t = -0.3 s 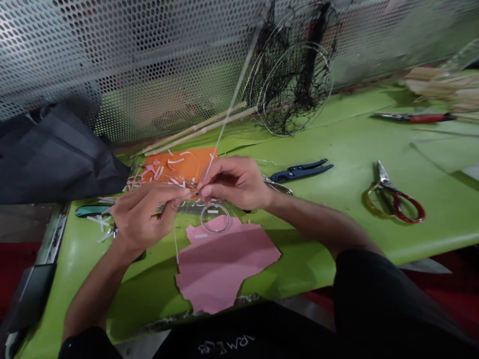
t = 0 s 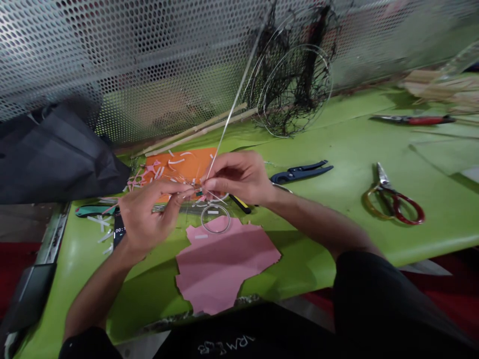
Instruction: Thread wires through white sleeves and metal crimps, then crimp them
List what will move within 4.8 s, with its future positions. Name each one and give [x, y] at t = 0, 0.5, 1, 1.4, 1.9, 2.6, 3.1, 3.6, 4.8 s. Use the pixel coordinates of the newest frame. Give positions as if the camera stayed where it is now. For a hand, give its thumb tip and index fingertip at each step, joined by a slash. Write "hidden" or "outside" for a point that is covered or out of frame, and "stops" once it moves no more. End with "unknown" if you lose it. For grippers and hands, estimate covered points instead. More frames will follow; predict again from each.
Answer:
thin wire with white sleeves: [198, 189] [199, 194] [201, 191] [194, 189] [203, 196] [198, 196] [198, 196] [207, 200] [200, 195]
left hand: [186, 191]/[189, 192] [179, 194]/[191, 196] [202, 189]/[198, 195] [180, 193]/[187, 193] [196, 214]/[197, 214] [184, 210]/[192, 207] [177, 200]/[191, 202] [202, 198]/[198, 204] [189, 203]/[199, 204]
right hand: [205, 190]/[209, 186] [204, 198]/[205, 192] [207, 196]/[206, 196] [199, 194]/[197, 195] [210, 195]/[209, 197] [201, 201]/[201, 197] [201, 199]/[206, 196] unknown

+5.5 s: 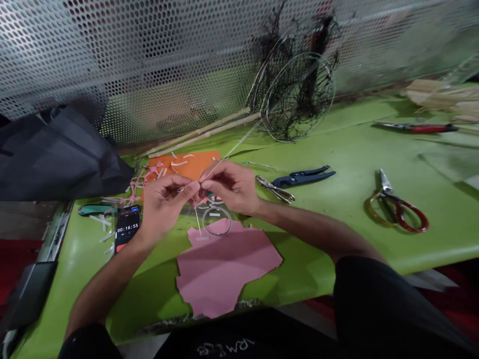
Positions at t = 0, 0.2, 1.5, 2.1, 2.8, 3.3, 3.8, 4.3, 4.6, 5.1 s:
thin wire with white sleeves: [200, 183] [195, 179] [198, 194] [198, 186] [200, 198] [201, 186] [184, 195] [201, 196] [201, 196] [204, 190]
left hand: [202, 185]/[198, 192] [184, 187]/[189, 187] [191, 198]/[198, 199] [188, 197]/[194, 198] [189, 206]/[199, 212] [203, 185]/[199, 195] [177, 186]/[187, 186] [191, 209]/[200, 213] [192, 203]/[202, 209] [204, 190]/[200, 197]
right hand: [200, 187]/[205, 184] [203, 171]/[202, 174] [200, 197]/[204, 195] [210, 177]/[207, 180] [202, 204]/[204, 199] [203, 188]/[202, 190] [194, 211]/[193, 219] [200, 197]/[202, 199] [201, 201]/[205, 199] [214, 195]/[204, 199]

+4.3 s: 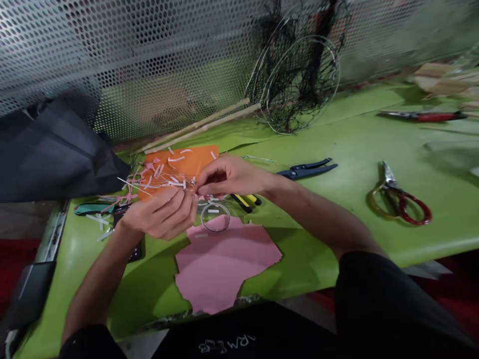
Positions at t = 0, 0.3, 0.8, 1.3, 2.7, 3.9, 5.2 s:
thin wire with white sleeves: [198, 193] [198, 194] [201, 188] [194, 186] [186, 174] [197, 197] [195, 191]
left hand: [188, 207]/[198, 210] [189, 201]/[198, 207] [200, 188]/[197, 195] [185, 199]/[194, 197] [180, 177]/[184, 177] [187, 210]/[196, 214] [182, 201]/[190, 201]
right hand: [196, 194]/[199, 196] [197, 199]/[202, 196] [211, 192]/[201, 196] [197, 186]/[197, 187] [189, 175]/[190, 175] [199, 200]/[199, 195] [197, 194]/[195, 190]

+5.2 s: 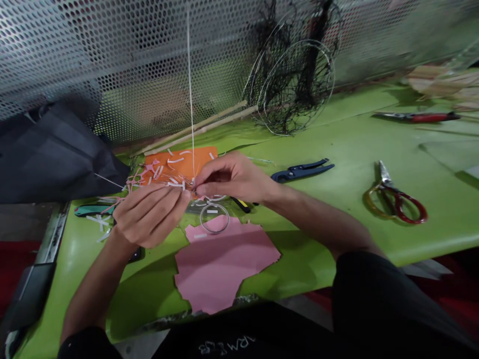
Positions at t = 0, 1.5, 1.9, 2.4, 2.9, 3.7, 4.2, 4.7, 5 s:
thin wire with white sleeves: [194, 191] [181, 195] [196, 192] [195, 193] [203, 195] [196, 192] [191, 186] [182, 179] [186, 192]
left hand: [181, 201]/[189, 201] [173, 189]/[184, 186] [186, 207]/[200, 209] [180, 203]/[196, 204] [197, 197]/[196, 203] [190, 207]/[192, 199] [183, 192]/[191, 192] [172, 182]/[181, 181] [176, 192]/[189, 190]
right hand: [195, 194]/[194, 190] [185, 201]/[185, 204] [196, 193]/[196, 193] [197, 196]/[198, 194] [217, 202]/[208, 208] [199, 196]/[196, 190] [196, 187]/[199, 184] [186, 181]/[186, 181] [193, 196]/[190, 201]

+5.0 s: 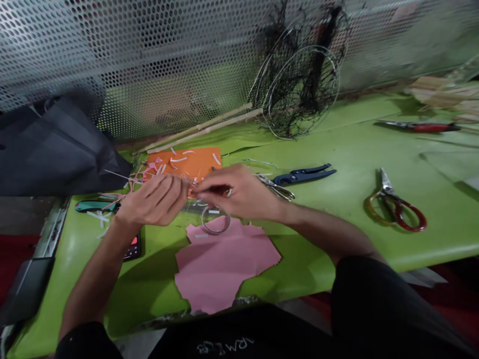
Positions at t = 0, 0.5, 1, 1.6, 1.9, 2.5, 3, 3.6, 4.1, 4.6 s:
thin wire with white sleeves: [190, 190] [203, 195] [203, 190] [197, 184] [202, 192] [204, 190] [197, 181] [192, 194] [197, 187] [201, 194]
left hand: [180, 190]/[192, 189] [192, 211]/[198, 207] [198, 192]/[198, 197] [188, 200]/[192, 198] [196, 213]/[200, 200] [199, 206]/[201, 196] [193, 183]/[194, 186] [186, 191]/[194, 189] [184, 204]/[203, 203] [187, 210]/[198, 210]
right hand: [197, 195]/[194, 199] [205, 201]/[204, 196] [210, 191]/[203, 194] [201, 188]/[201, 187] [206, 197]/[203, 191] [204, 195]/[205, 189] [201, 178]/[203, 180] [202, 200]/[196, 208] [201, 188]/[199, 187] [203, 194]/[203, 193]

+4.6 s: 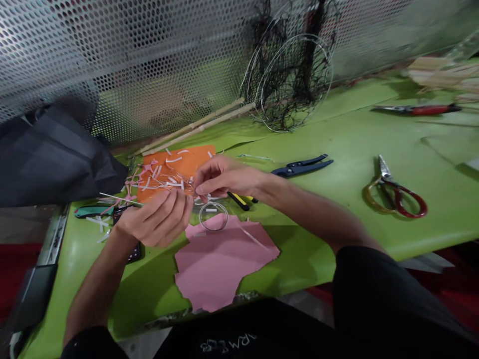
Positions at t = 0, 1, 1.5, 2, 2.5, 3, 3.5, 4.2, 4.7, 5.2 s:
thin wire with white sleeves: [195, 194] [192, 187] [191, 187] [193, 191] [196, 197] [192, 190] [183, 183] [197, 187] [192, 183] [196, 190]
left hand: [182, 211]/[193, 210] [182, 191]/[184, 192] [187, 195]/[190, 193] [179, 208]/[187, 205] [185, 216]/[190, 209] [179, 196]/[189, 197] [172, 183]/[182, 183] [193, 201]/[198, 195] [185, 192]/[196, 187] [190, 207]/[191, 197]
right hand: [195, 194]/[197, 194] [196, 188]/[195, 193] [197, 188]/[194, 193] [192, 193]/[196, 199] [198, 203]/[197, 198] [194, 197]/[197, 191] [187, 189]/[196, 197] [206, 185]/[205, 190] [196, 183]/[196, 188] [201, 193]/[206, 197]

